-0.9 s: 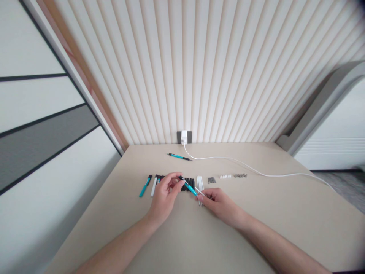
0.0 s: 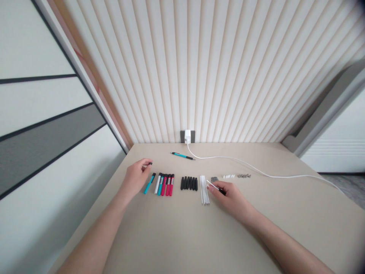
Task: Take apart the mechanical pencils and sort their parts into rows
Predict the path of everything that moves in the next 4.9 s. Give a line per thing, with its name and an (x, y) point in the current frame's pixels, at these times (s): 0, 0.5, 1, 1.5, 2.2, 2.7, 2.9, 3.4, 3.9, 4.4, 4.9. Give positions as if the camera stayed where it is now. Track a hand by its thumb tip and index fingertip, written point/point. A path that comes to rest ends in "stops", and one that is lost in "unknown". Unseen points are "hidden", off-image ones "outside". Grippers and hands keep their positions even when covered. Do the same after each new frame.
teal pencil barrel: (145, 167) (144, 178) (143, 189) (144, 189) (148, 191) (149, 192) (149, 192) hidden hidden hidden hidden
thin white refill tube: (213, 185) (222, 177) (223, 179) (223, 179) (224, 180) (226, 179) (225, 179) (229, 173) (247, 164) (245, 165) (239, 168)
black pencil grip: (222, 191) (230, 183) (229, 184) (229, 185) (231, 185) (234, 183) (233, 184) (237, 180) (253, 171) (250, 172) (247, 174)
left hand: (151, 166)/(153, 163) (149, 175)/(150, 175) (149, 175)/(150, 174) (149, 175)/(151, 175) (154, 176)/(155, 176) (156, 176)/(157, 175) (157, 174)/(156, 175) (167, 175)/(167, 171) (169, 177)/(169, 173) (170, 179)/(170, 175) (170, 177)/(172, 170)
right hand: (210, 188)/(209, 194) (222, 180)/(222, 183) (223, 181)/(225, 186) (223, 180)/(222, 178) (225, 184)/(225, 185) (228, 183)/(227, 184) (226, 183)/(224, 179) (229, 177)/(228, 178) (240, 168)/(240, 169) (240, 169)/(238, 167) (242, 171)/(235, 170)

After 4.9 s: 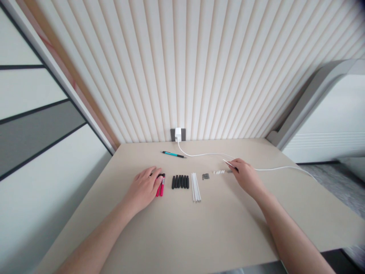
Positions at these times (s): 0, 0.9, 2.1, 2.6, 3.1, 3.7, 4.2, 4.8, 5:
thin white refill tube: (229, 164) (225, 168) (215, 170) (197, 179) (212, 171) (199, 187) (199, 187) hidden hidden
black pencil grip: (236, 169) (233, 173) hidden (195, 196) (189, 191) (188, 192) (190, 196) stops
left hand: (160, 178)/(162, 171) (161, 178)/(163, 170) (181, 189)/(184, 186) (197, 201)/(196, 197) (191, 196)/(191, 194) (190, 196)/(191, 193) (192, 202)/(193, 198) (193, 200)/(192, 201) (194, 200)/(194, 200)
right hand: (231, 166)/(225, 166) (228, 170)/(222, 165) (213, 174)/(206, 174) (198, 183)/(192, 186) (213, 167)/(208, 166) (202, 185)/(198, 176) (202, 189)/(195, 188) (197, 196)/(190, 194) (195, 198)/(191, 194)

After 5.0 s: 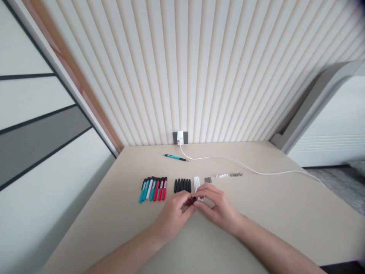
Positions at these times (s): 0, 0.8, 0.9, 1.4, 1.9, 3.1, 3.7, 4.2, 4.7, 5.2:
black pencil grip: (194, 199) (197, 196) (197, 195) (204, 195) (205, 196) (221, 183) (196, 198) (194, 197) stops
left hand: (196, 204)/(197, 204) (193, 200)/(195, 198) (193, 199)/(194, 199) (190, 197)/(194, 196) (191, 198)/(195, 197) (197, 217)/(205, 217) (195, 206)/(194, 204) (190, 201)/(192, 198) (187, 195)/(189, 194) (188, 196)/(190, 196)
right hand: (198, 202)/(193, 198) (199, 200)/(193, 196) (200, 198)/(195, 194) (199, 198)/(196, 198) (200, 197)/(198, 198) (216, 180)/(215, 182) (201, 193)/(196, 189) (202, 193)/(206, 208) (201, 197)/(194, 195) (201, 196)/(195, 196)

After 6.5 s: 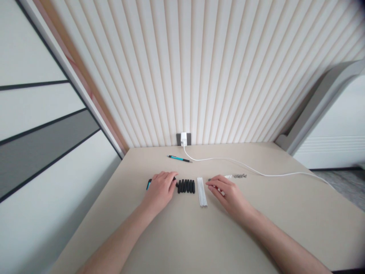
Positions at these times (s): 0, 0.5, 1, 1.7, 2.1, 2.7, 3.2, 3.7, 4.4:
left hand: (174, 180)/(179, 176) (175, 181)/(179, 178) (172, 185)/(177, 181) (171, 185)/(177, 183) (173, 185)/(177, 182) (176, 193)/(178, 189) (176, 190)/(180, 188) (177, 191)/(179, 190) (179, 191)/(180, 192)
right hand: (212, 187)/(206, 187) (212, 187)/(205, 188) (213, 185)/(207, 186) (215, 183)/(210, 185) (251, 166)/(245, 165) (252, 177)/(248, 176) (250, 177)/(246, 175) (247, 171)/(242, 168) (192, 161)/(190, 162)

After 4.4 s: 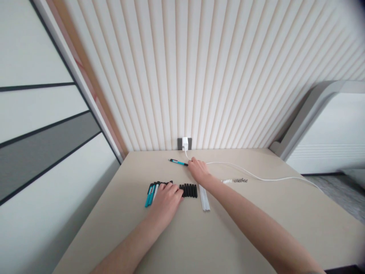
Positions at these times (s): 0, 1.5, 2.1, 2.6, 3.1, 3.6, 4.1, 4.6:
teal mechanical pencil: (180, 163) (201, 192) (201, 191) (201, 187) (202, 188) (200, 187) (202, 189) (202, 190)
black pencil grip: (186, 164) (212, 190) (213, 191) (211, 186) (211, 186) (209, 185) (211, 186) (211, 188)
small metal pencil tip: hidden hidden hidden (215, 186) (215, 185) (231, 173) (247, 180) (248, 179)
right hand: (193, 166)/(191, 167) (215, 187)/(216, 197) (215, 184)/(218, 204) (215, 186)/(210, 190) (215, 185)/(211, 186) (234, 174)/(231, 174) (252, 181)/(249, 182) (249, 180)/(246, 173)

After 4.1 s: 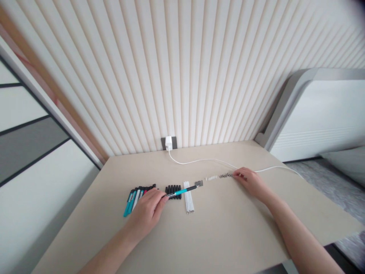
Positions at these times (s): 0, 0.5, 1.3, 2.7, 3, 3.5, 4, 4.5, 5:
teal mechanical pencil: (181, 192) (182, 193) (181, 198) (181, 196) (181, 196) (182, 195) (181, 196) (177, 190) (172, 186)
black pencil grip: (192, 188) (192, 190) (191, 195) (191, 194) (191, 192) (192, 192) (191, 191) (198, 187) (199, 186)
left hand: (166, 199)/(167, 201) (167, 198)/(168, 201) (168, 201)/(165, 214) (168, 200)/(169, 203) (167, 200)/(168, 204) (168, 200)/(168, 205) (168, 199)/(164, 215) (165, 193)/(165, 205) (162, 191)/(164, 187)
right hand: (236, 176)/(234, 177) (233, 175)/(231, 168) (194, 194)/(191, 197) (192, 196)/(189, 194) (193, 195)/(188, 192) (194, 194)/(185, 192) (194, 195)/(186, 190) (198, 188)/(194, 188) (198, 189)/(192, 187)

